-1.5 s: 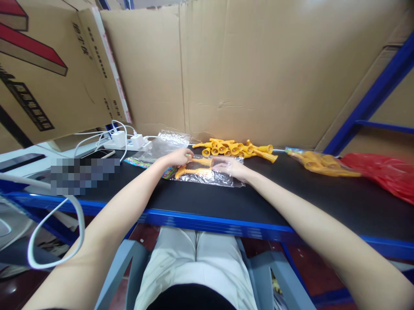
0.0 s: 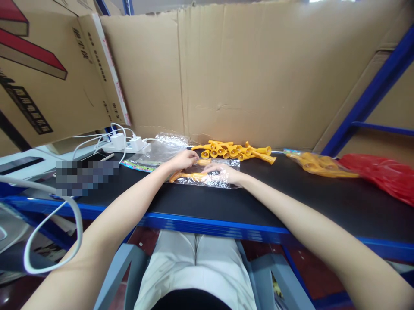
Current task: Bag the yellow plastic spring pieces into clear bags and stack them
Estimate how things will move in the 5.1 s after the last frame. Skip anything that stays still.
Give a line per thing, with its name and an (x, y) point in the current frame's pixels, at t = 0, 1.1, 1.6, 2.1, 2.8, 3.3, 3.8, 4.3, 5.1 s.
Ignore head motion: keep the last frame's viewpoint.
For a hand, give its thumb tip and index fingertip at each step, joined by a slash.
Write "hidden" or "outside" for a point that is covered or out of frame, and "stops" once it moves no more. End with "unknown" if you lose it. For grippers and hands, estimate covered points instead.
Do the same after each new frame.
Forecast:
yellow plastic spring piece: (262, 151) (265, 150) (268, 134) (223, 167) (228, 165) (225, 164) (221, 163) (218, 164) (208, 160)
left hand: (197, 160)/(199, 161) (190, 163)/(195, 159) (190, 163)/(195, 159) (190, 162)/(195, 159) (191, 162)/(195, 159) (192, 164)/(199, 162) (194, 161)/(199, 162) (186, 157)/(189, 154) (188, 159)/(188, 161)
right hand: (209, 179)/(203, 176) (261, 149)/(265, 147) (266, 130)/(276, 124) (222, 168)/(216, 154) (230, 168)/(234, 169) (226, 165)/(231, 168) (226, 165)/(228, 165) (224, 166)/(227, 169) (219, 167)/(221, 165)

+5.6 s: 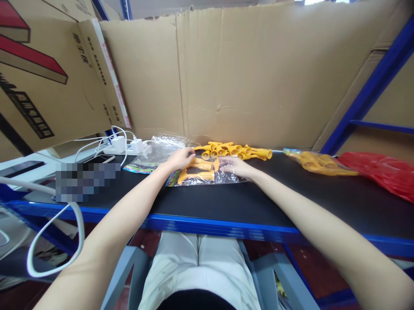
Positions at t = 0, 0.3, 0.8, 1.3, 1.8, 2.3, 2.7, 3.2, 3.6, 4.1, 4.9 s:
yellow plastic spring piece: hidden (258, 154) (258, 154) (262, 152) (251, 138) (235, 165) (239, 166) (227, 168) (217, 168) (208, 167) (207, 168)
left hand: (195, 155)/(194, 155) (198, 163)/(198, 160) (196, 162)/(197, 159) (196, 162)/(197, 159) (197, 162)/(197, 159) (196, 162)/(197, 159) (196, 162)/(197, 159) (197, 163)/(200, 159) (199, 163)/(202, 160) (193, 160)/(197, 158) (193, 159)/(190, 162)
right hand: (222, 169)/(216, 159) (226, 164)/(221, 158) (260, 157)/(263, 150) (260, 152)/(264, 148) (247, 141)/(251, 132) (235, 170)/(233, 168) (238, 169)/(234, 167) (230, 172)/(223, 170) (221, 171)/(214, 168) (222, 175)/(216, 165) (220, 172)/(221, 169)

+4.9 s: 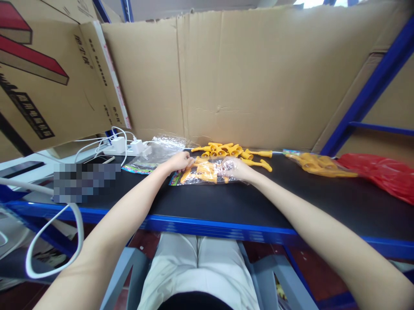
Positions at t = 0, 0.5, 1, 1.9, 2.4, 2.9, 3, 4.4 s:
yellow plastic spring piece: (261, 164) (261, 164) (259, 167) (255, 172) (238, 174) (219, 174) (219, 174) (215, 175)
left hand: (193, 160)/(190, 163) (192, 162)/(190, 163) (187, 168)/(183, 169) (186, 171)/(182, 173) (186, 170)/(184, 172) (188, 168)/(184, 171) (189, 168)/(184, 172) (192, 162)/(184, 172)
right hand: (220, 173)/(221, 170) (226, 170)/(226, 169) (242, 163)/(241, 165) (256, 173)/(257, 173) (236, 173)/(234, 173) (217, 173)/(214, 170) (217, 174)/(213, 170) (226, 173)/(224, 169)

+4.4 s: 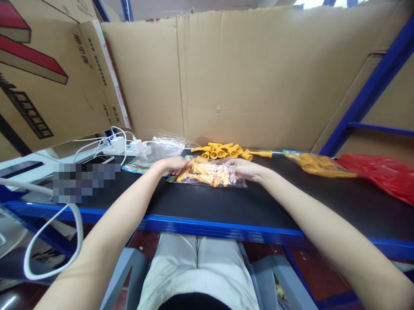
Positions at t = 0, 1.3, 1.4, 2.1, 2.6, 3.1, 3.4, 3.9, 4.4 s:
clear plastic bag with colorful header: (207, 173) (206, 173) (205, 173) (205, 171) (204, 170) (207, 172) (209, 171) (213, 181) (219, 185)
left hand: (191, 162)/(184, 172) (196, 159)/(182, 175) (196, 160)/(182, 174) (196, 159)/(184, 174) (195, 158)/(183, 173) (195, 159)/(187, 173) (192, 154)/(190, 158) (198, 156)/(199, 162) (209, 164)/(208, 159)
right hand: (226, 173)/(224, 169) (223, 170)/(223, 168) (223, 170)/(223, 167) (225, 173)/(223, 169) (224, 167)/(223, 166) (225, 159)/(228, 169) (228, 163)/(230, 166) (233, 159)/(235, 162) unknown

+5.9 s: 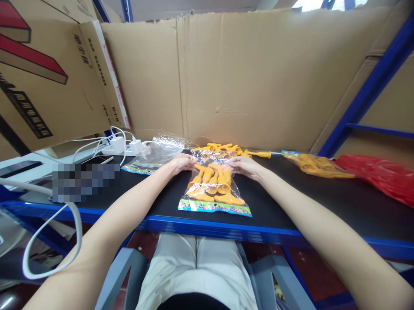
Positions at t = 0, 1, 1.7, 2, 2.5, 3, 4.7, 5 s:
left hand: (198, 160)/(198, 160) (188, 162)/(194, 165) (191, 160)/(193, 165) (193, 158)/(195, 163) (199, 158)/(204, 162) (193, 154)/(200, 157) (189, 154)/(194, 155) (189, 154)/(194, 155)
right hand: (228, 164)/(227, 163) (236, 167)/(232, 170) (230, 166)/(231, 173) (224, 159)/(231, 166) (222, 170)/(219, 172) (225, 164)/(221, 161) unknown

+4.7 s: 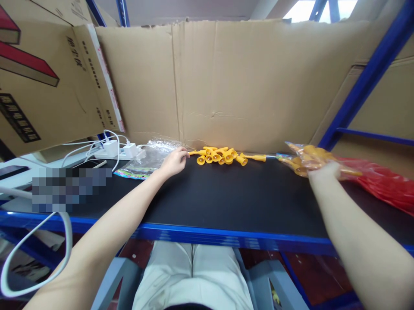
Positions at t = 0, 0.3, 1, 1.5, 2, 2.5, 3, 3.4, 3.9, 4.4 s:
clear plastic bag with colorful header: (149, 159) (149, 159) (149, 159) (149, 159) (148, 160) (148, 160) (165, 138) (194, 167) (193, 162) (191, 164)
left hand: (184, 158)/(190, 159) (185, 158)/(190, 159) (184, 158)/(190, 158) (185, 159)/(190, 159) (175, 166)/(168, 161) (169, 162)/(169, 160) (168, 144)/(173, 131) (184, 170)/(194, 172) (186, 170)/(192, 172) (185, 170)/(190, 171)

